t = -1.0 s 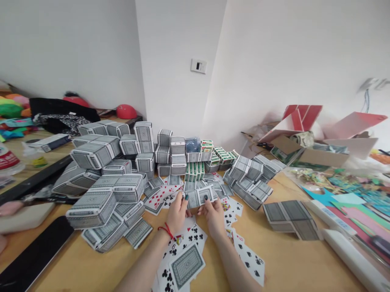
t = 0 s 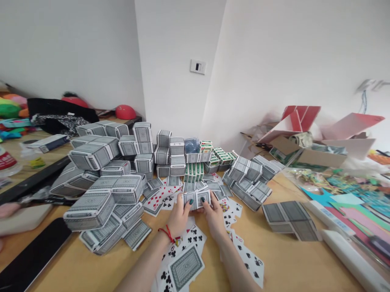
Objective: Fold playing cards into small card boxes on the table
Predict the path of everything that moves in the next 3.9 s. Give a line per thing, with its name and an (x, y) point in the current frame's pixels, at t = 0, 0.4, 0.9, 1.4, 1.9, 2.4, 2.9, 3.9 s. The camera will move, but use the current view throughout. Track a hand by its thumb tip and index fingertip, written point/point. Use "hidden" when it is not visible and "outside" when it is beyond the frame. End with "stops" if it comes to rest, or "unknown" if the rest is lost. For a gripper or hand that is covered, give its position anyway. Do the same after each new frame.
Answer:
strip of folded playing cards: (196, 200) (202, 199) (199, 201) (194, 204) (188, 201) (189, 204) (190, 205) (190, 201)
left hand: (190, 203)/(188, 194) (197, 208)/(202, 199) (193, 203)/(198, 193) (191, 202)/(194, 196) (181, 191)/(182, 195) (182, 193)/(184, 194) (182, 196)/(183, 192) (184, 196)/(184, 194)
right hand: (204, 201)/(207, 189) (210, 198)/(215, 189) (205, 202)/(214, 190) (204, 202)/(211, 193) (197, 207)/(204, 197) (194, 208)/(199, 198) (192, 211)/(193, 204) (189, 211)/(188, 201)

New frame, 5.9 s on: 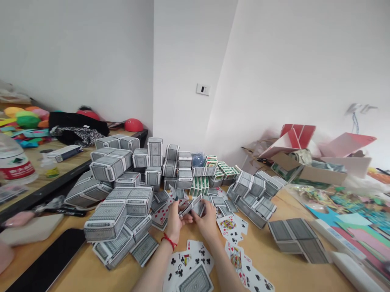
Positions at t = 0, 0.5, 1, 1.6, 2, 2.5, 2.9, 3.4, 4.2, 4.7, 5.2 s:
left hand: (179, 201)/(182, 203) (178, 200)/(184, 203) (178, 200)/(185, 204) (179, 201)/(185, 204) (178, 200)/(184, 204) (178, 200)/(184, 204) (180, 201)/(186, 204) (184, 202)/(184, 205) stops
right hand: (196, 212)/(200, 202) (203, 209)/(210, 198) (210, 204)/(211, 200) (212, 202)/(213, 198) (214, 201)/(215, 198) (214, 200)/(214, 198) (213, 200)/(213, 199) (214, 199)/(211, 198) (212, 200)/(212, 199) (210, 201)/(210, 199) (202, 205)/(202, 201)

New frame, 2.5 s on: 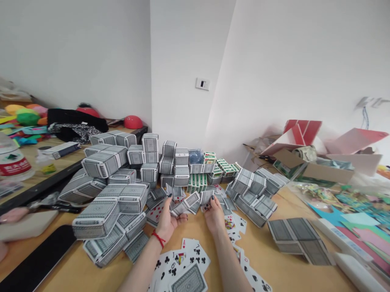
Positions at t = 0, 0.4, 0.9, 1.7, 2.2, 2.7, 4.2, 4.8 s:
left hand: (173, 198)/(179, 202) (175, 198)/(182, 201) (179, 200)/(180, 202) (182, 201)/(180, 203) (182, 200)/(180, 203) (182, 201)/(181, 203) (171, 198)/(180, 198) (185, 206)/(187, 201)
right hand: (211, 198)/(211, 195) (210, 198)/(209, 196) (211, 197)/(208, 196) (208, 198)/(209, 196) (206, 198)/(207, 196) (198, 202)/(198, 199) (188, 214)/(189, 209) (229, 231)/(237, 216)

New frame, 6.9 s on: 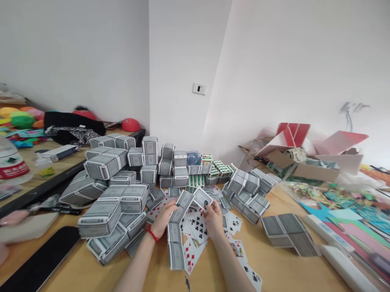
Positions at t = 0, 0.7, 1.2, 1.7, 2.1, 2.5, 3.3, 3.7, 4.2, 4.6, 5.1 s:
strip of folded playing cards: (177, 221) (180, 220) (181, 222) (181, 220) (181, 219) (181, 220) (181, 221) (182, 221) (183, 224) (183, 225) (184, 227)
single folded face card: (203, 199) (206, 194) (205, 191) (208, 189) (206, 189) (207, 191) (204, 194) (207, 198) (206, 203) (202, 205) (199, 205)
right hand: (207, 203)/(209, 200) (211, 197)/(211, 200) (216, 192)/(211, 191) (219, 189)/(213, 189) (213, 195)/(214, 184) (216, 192)/(214, 189) (215, 194)/(211, 192) (220, 195)/(213, 196) (218, 200)/(207, 199) (214, 202)/(202, 199) (210, 203)/(199, 202)

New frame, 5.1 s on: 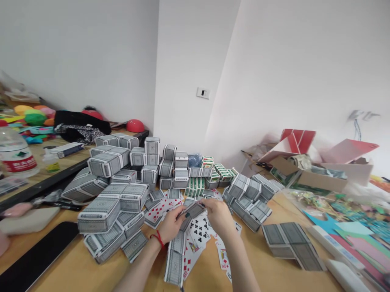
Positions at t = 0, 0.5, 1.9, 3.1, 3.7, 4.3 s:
strip of folded playing cards: (182, 230) (183, 227) (183, 223) (191, 220) stops
single folded face card: (198, 208) (196, 205) (204, 198) hidden hidden hidden
left hand: (186, 215)/(190, 213) (187, 215)/(191, 208) (187, 208)/(192, 216) (191, 221)/(196, 213) stops
right hand: (209, 206)/(198, 204) (202, 206)/(195, 196) (203, 206)/(206, 198) (210, 203)/(207, 203) stops

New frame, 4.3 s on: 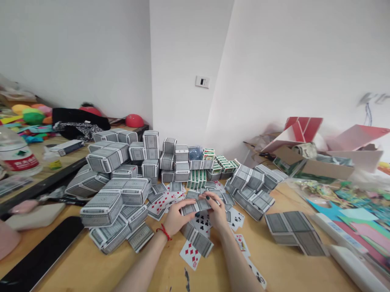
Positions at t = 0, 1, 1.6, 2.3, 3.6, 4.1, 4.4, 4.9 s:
strip of folded playing cards: (193, 212) (192, 211) (192, 214) (189, 219) (192, 216) stops
left hand: (195, 213)/(197, 203) (194, 212)/(195, 202) (195, 213)/(198, 205) (188, 200)/(190, 213) (187, 199)/(190, 208) stops
right hand: (208, 199)/(207, 194) (208, 198)/(203, 196) (209, 199)/(209, 203) (210, 197)/(209, 196) (207, 198)/(206, 198) (206, 199)/(205, 200) (207, 198)/(205, 199) (203, 201)/(198, 201)

